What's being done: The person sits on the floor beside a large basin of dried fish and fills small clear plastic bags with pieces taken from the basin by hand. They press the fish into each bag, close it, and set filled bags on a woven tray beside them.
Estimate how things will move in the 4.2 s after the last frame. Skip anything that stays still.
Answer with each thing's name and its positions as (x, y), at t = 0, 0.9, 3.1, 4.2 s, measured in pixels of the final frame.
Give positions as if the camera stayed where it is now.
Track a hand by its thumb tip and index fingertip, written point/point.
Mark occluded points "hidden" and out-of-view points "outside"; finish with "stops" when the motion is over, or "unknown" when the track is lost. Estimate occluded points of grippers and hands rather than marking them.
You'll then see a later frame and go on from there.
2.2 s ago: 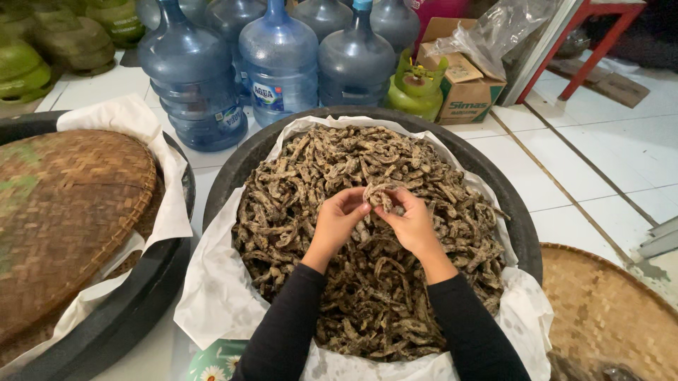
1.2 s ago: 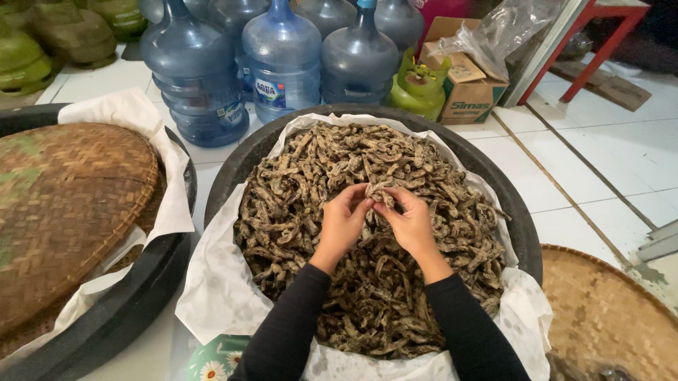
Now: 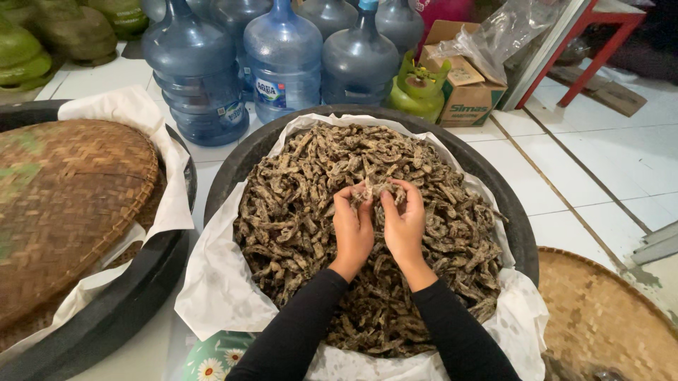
left hand: (366, 199)/(359, 190) (376, 201)/(372, 192) outside/(219, 355) (371, 184)/(374, 181)
right hand: (386, 193)/(391, 182) (385, 203)/(387, 181) (391, 161)/(384, 150) (379, 197)/(377, 181)

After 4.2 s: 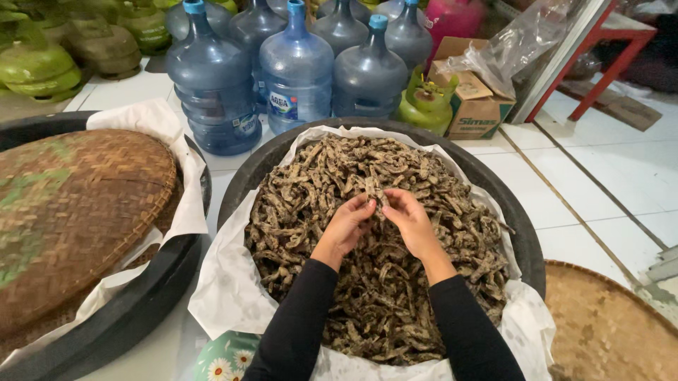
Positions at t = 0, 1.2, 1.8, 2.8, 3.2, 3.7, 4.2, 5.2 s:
left hand: (378, 194)/(380, 191) (384, 203)/(381, 190) (381, 203)/(380, 192) (190, 353)/(166, 333) outside (222, 314)/(175, 295) (172, 325)/(170, 310) (383, 213)/(358, 188)
right hand: (385, 207)/(384, 192) (386, 206)/(391, 195) (383, 209)/(384, 199) (421, 202)/(438, 172) (409, 202)/(415, 182) (412, 200)/(417, 183) (406, 202)/(408, 186) (399, 210)/(391, 198)

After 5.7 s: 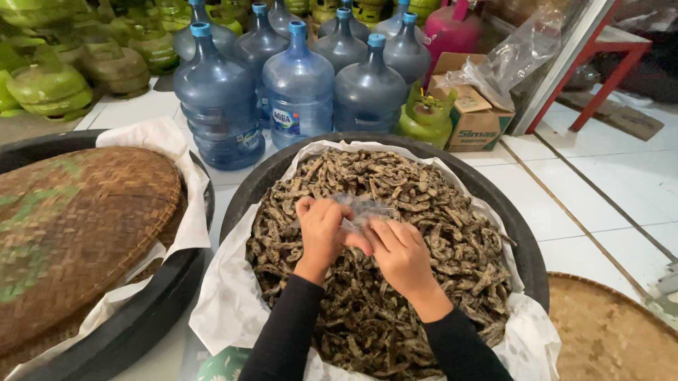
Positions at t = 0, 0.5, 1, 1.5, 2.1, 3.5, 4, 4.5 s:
small clear plastic bag: (360, 211) (339, 183) (392, 218) (294, 201) (330, 196) (327, 252) (349, 282) (357, 286)
handful of dried fish: hidden hidden hidden hidden hidden hidden (415, 252) (400, 252)
left hand: (371, 239)/(345, 216) (361, 253)/(333, 216) (380, 240)/(390, 198) (232, 200)/(244, 188) (270, 208)/(297, 195) (267, 262)/(302, 242) (291, 287)/(328, 271) (302, 296)/(340, 280)
right hand: (371, 241)/(366, 224) (358, 248)/(351, 221) (373, 231)/(376, 200) (370, 240)/(367, 211) (408, 200)/(410, 174) (359, 303)/(371, 252) (411, 261)/(413, 238) (412, 254)/(403, 227)

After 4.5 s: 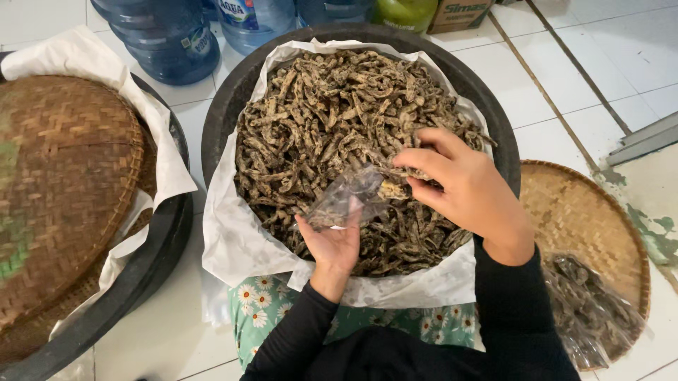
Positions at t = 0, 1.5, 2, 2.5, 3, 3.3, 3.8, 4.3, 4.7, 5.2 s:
small clear plastic bag: (347, 199) (353, 209) (361, 201) (327, 187) (326, 186) (326, 191) (345, 188) (336, 196) (332, 199) (337, 196)
handful of dried fish: (396, 182) (371, 205) hidden hidden hidden hidden hidden hidden hidden hidden
handful of dried fish: hidden hidden hidden hidden hidden hidden (444, 185) (373, 205) (351, 215) hidden
left hand: (297, 215)/(330, 194) (299, 202)/(347, 183) (310, 184)/(324, 169) (284, 188)/(294, 173) (280, 190)/(293, 175) (284, 193)/(297, 180) (301, 194)/(320, 184) (303, 200)/(319, 186) (304, 195)/(320, 182) (323, 196)/(336, 187)
right hand: (408, 181)/(400, 159) (395, 218)/(398, 205) (397, 223)/(395, 216) (402, 208)/(383, 189) (378, 197)/(368, 166) (392, 195)/(383, 179) (432, 192)/(463, 191) (370, 214)/(377, 193) (365, 235)/(363, 206) (379, 213)/(372, 195)

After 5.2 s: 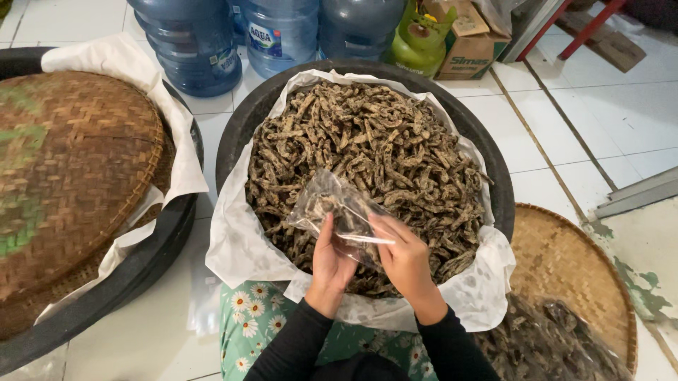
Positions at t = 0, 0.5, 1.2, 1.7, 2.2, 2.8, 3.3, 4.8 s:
small clear plastic bag: (339, 215) (341, 215) (331, 214) (337, 217) (323, 214) (328, 215) (350, 214) hidden
left hand: (324, 214)/(338, 207) (331, 215)/(345, 209) (306, 211)/(323, 203) (312, 214)/(331, 207) (301, 212)/(317, 203) (305, 212)/(323, 203) (345, 214)/(363, 210) (310, 244)/(305, 232)
right hand: (378, 235)/(374, 215) (380, 244)/(377, 210) (383, 237)/(388, 224) (377, 233)/(389, 232) (414, 217)/(415, 209) (410, 212)/(420, 203) (388, 254)/(384, 229) (402, 241)/(412, 222)

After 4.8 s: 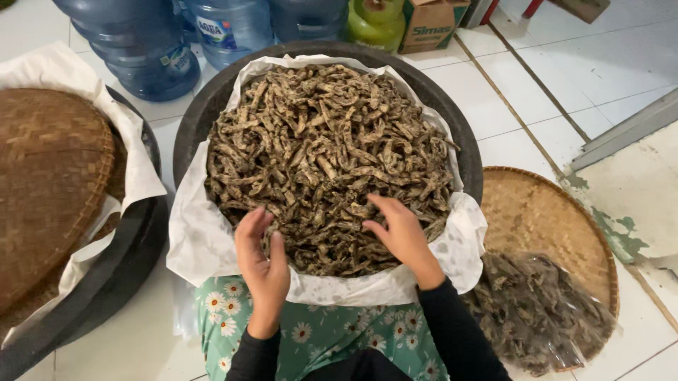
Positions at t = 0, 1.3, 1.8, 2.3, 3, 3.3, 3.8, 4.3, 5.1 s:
dried fish pieces: hidden (338, 192) (361, 177) (342, 176) hidden hidden hidden hidden hidden
left hand: (272, 233)/(265, 221) (332, 197)/(322, 186) (316, 199)/(297, 167) (343, 197)/(340, 186) (305, 207)/(293, 195) (223, 301)/(198, 296) (164, 330)/(157, 314) (180, 257)/(156, 261) (122, 304)/(117, 330)
right hand: (373, 219)/(381, 198) (340, 211)/(350, 190) (371, 191)/(368, 182) (358, 200)/(355, 187) (371, 191)/(392, 171) (392, 196)/(405, 179) (376, 201)/(383, 187) (394, 225)/(400, 213) (391, 226)/(397, 212)

